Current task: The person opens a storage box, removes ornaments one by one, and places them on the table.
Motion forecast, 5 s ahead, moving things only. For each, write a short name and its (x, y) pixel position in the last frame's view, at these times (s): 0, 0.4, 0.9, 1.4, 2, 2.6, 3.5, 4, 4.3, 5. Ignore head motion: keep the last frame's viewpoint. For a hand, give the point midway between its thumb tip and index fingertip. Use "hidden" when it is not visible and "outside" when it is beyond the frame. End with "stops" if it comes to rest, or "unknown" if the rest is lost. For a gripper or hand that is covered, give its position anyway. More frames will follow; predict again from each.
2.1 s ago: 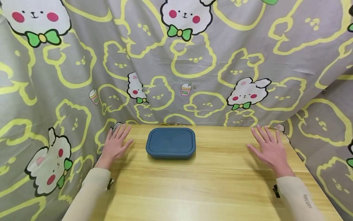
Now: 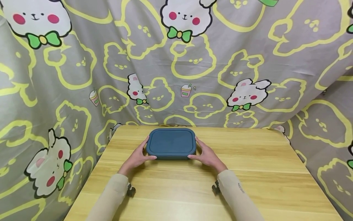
blue storage box lid: (171, 142) (171, 142) (172, 141) (171, 142) (170, 150) (169, 164) (168, 177) (168, 178) stops
left hand: (152, 147) (152, 147) (152, 146) (151, 147) (147, 155) (145, 171) (144, 183) (145, 184) stops

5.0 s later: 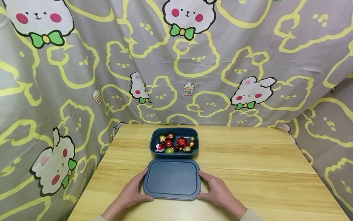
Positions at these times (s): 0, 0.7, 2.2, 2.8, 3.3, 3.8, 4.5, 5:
right hand: (198, 185) (198, 186) (199, 186) (200, 172) (195, 147) (186, 138) (178, 138) (178, 141)

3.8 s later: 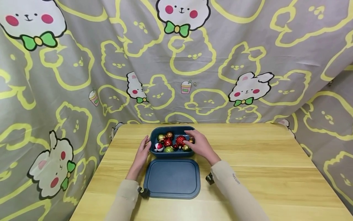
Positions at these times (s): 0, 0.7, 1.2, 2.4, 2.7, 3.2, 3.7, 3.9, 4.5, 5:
large red ball ornament: (181, 141) (181, 141) (180, 141) (180, 141) (181, 140) (184, 135) (194, 130) (200, 129) (215, 131) (224, 135)
right hand: (184, 137) (177, 137) (177, 140) (178, 141) (177, 140) (181, 134) (191, 129) (198, 128) (214, 129) (224, 134)

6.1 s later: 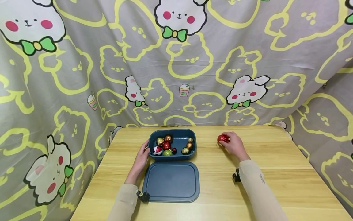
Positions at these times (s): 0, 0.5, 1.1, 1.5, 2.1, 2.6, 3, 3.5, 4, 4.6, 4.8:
large red ball ornament: (223, 139) (220, 140) (218, 141) (218, 142) stops
right hand: (222, 138) (221, 139) (220, 139) (219, 138) (211, 133) (197, 133) (186, 139) (181, 146) (178, 151) stops

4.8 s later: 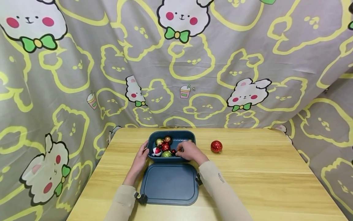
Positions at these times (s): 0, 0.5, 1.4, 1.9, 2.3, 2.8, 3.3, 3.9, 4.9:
shiny gold ball ornament: (181, 151) (180, 151) (191, 140) (206, 136) (217, 135) (227, 136) (229, 140) (227, 144) (226, 146)
right hand: (176, 154) (176, 150) (190, 138) (206, 134) (219, 133) (229, 133) (231, 136) (229, 141) (227, 143)

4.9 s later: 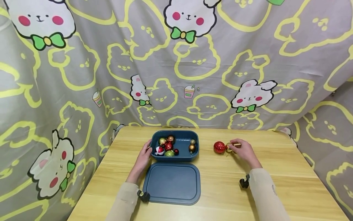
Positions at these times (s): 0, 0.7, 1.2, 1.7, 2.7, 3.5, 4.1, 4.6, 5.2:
shiny gold ball ornament: (229, 147) (230, 147) (231, 147) (234, 147) (237, 148) stops
right hand: (231, 144) (232, 144) (234, 143) (236, 142) (197, 136) (172, 147) (167, 151) stops

